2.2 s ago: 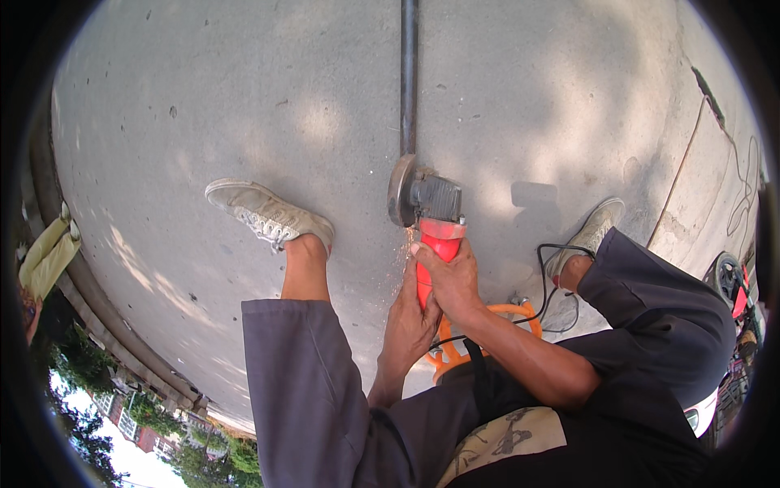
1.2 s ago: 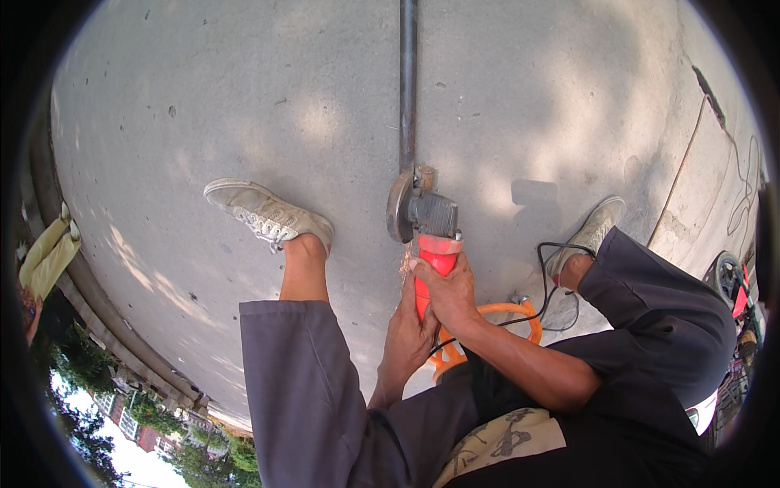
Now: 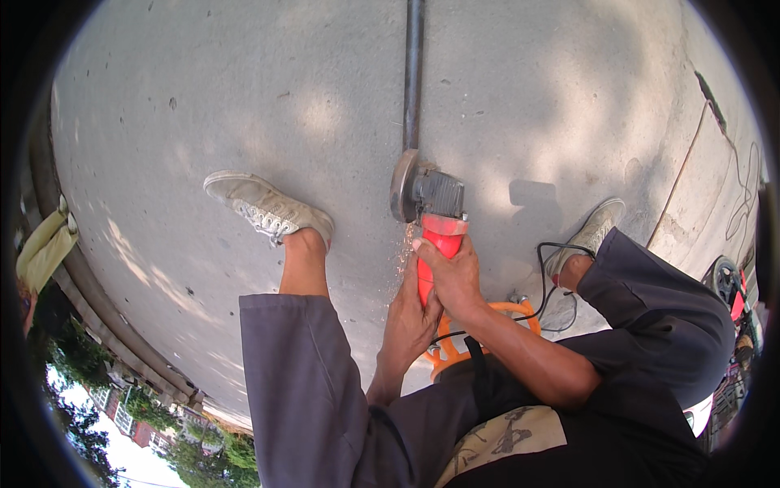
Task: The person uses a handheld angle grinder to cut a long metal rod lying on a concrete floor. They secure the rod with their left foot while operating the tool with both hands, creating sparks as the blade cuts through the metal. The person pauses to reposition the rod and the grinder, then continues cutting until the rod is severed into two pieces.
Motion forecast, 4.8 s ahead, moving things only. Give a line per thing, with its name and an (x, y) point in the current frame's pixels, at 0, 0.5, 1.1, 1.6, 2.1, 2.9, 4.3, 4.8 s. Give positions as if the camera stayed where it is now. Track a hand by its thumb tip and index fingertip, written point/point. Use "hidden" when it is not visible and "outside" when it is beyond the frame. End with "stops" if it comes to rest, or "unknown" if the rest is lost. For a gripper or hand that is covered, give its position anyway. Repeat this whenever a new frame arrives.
red angle grinder: (442, 223) (442, 226) (442, 235) (440, 241) (439, 244) (445, 228) (452, 220) (453, 214)
left hand: (439, 285)/(409, 248) (438, 287)/(409, 251) (437, 294)/(410, 259) (437, 299)/(410, 264) (436, 302)/(409, 268) (440, 292)/(413, 256) (458, 286)/(430, 252) (457, 282)/(429, 247)
right hand: (418, 243)/(435, 238) (418, 244)/(437, 238) (419, 252)/(435, 246) (418, 259)/(436, 252) (418, 261)/(434, 256) (419, 247)/(435, 241) (437, 233)/(442, 243) (437, 227)/(442, 236)

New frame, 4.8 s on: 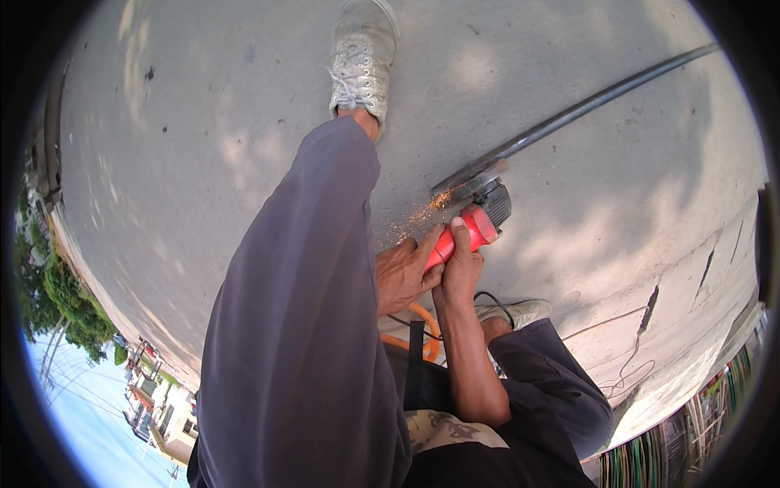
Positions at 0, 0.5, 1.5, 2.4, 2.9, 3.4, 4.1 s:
red angle grinder: (478, 222) (478, 222) (471, 227) (449, 233) (436, 235) (426, 236) (425, 238)
left hand: (437, 271)/(430, 227) (436, 271)/(431, 226) (427, 277)/(423, 231) (411, 281)/(411, 231) (397, 281)/(397, 235) (393, 280)/(391, 235) (390, 281)/(389, 237)
right hand: (462, 220)/(451, 229) (459, 222)/(453, 226) (448, 228)/(444, 230) (427, 231)/(428, 233) (414, 234)/(417, 237) (405, 234)/(411, 241) (402, 237)/(410, 242)

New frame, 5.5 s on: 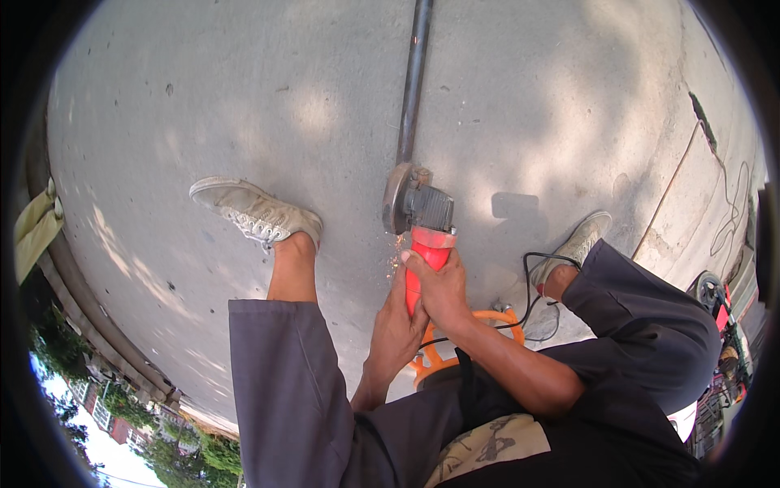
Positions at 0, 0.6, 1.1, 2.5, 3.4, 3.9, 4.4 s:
red angle grinder: (431, 237) (433, 226) (431, 233) (433, 228) (434, 229) (432, 243) (429, 256)
right hand: (407, 252)/(424, 249) (408, 243)/(424, 240) (405, 252)/(425, 248) (407, 246)/(424, 241) (408, 248)/(426, 243) (408, 259)/(424, 254) (407, 272)/(423, 268)

